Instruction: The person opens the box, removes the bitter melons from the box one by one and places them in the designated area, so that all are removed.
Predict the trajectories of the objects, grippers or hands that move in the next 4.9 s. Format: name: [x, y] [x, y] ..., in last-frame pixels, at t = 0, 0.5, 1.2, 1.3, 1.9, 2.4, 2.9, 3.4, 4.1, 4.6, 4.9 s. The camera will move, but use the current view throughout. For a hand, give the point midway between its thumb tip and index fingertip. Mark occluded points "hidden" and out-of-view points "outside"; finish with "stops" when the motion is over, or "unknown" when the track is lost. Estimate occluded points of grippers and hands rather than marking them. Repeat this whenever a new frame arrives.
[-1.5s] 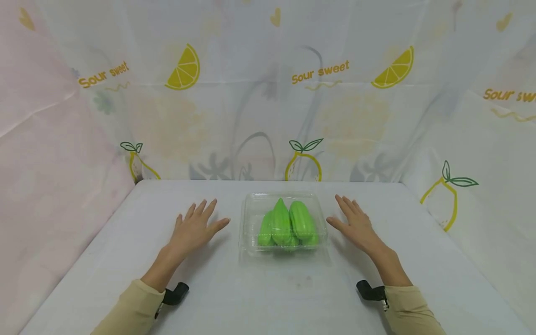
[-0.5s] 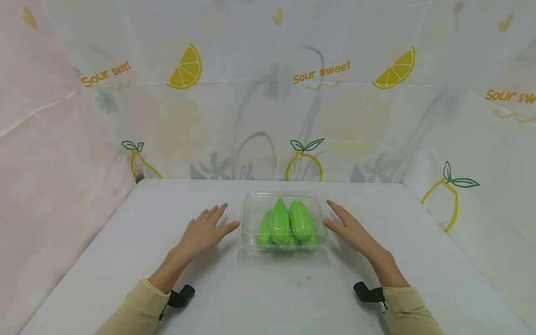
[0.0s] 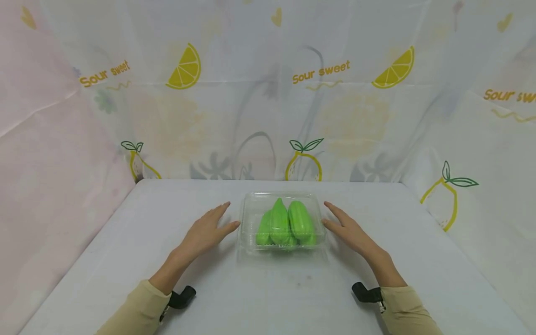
left hand: [228, 212] [233, 213] [234, 215] [234, 215] [235, 216] [236, 216] [236, 219] [238, 223] stops
right hand: [320, 211] [318, 213] [315, 214] [315, 214] [315, 216] [315, 214] [317, 221] [314, 223] [315, 226] stops

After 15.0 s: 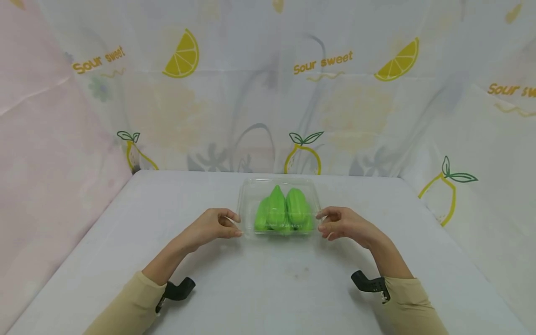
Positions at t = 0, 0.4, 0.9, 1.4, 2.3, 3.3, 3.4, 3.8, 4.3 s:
left hand: [236, 229] [236, 226] [235, 219] [234, 212] [234, 215] [236, 223] stops
right hand: [314, 224] [313, 222] [314, 222] [315, 215] [314, 209] [318, 203] stops

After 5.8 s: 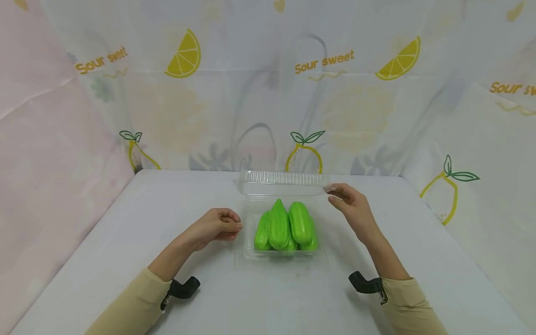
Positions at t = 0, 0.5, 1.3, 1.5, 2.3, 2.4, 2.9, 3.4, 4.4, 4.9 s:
right hand: [323, 193] [322, 189] [317, 190] [316, 190] [315, 189] [314, 190] [313, 194] stops

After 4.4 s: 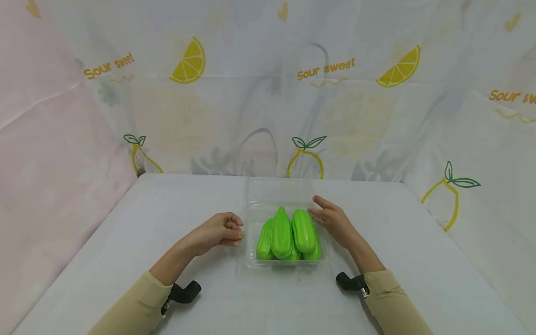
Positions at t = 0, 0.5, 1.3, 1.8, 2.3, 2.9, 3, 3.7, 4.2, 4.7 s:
green bitter melon: [304, 232] [304, 232] [304, 232] [304, 232] [304, 232] [303, 230] [303, 230] [305, 225] [307, 212] [315, 199]
right hand: [312, 204] [314, 201] [318, 191] [306, 197] [295, 211] [291, 220] [292, 221] [295, 215] [302, 204] [312, 191]

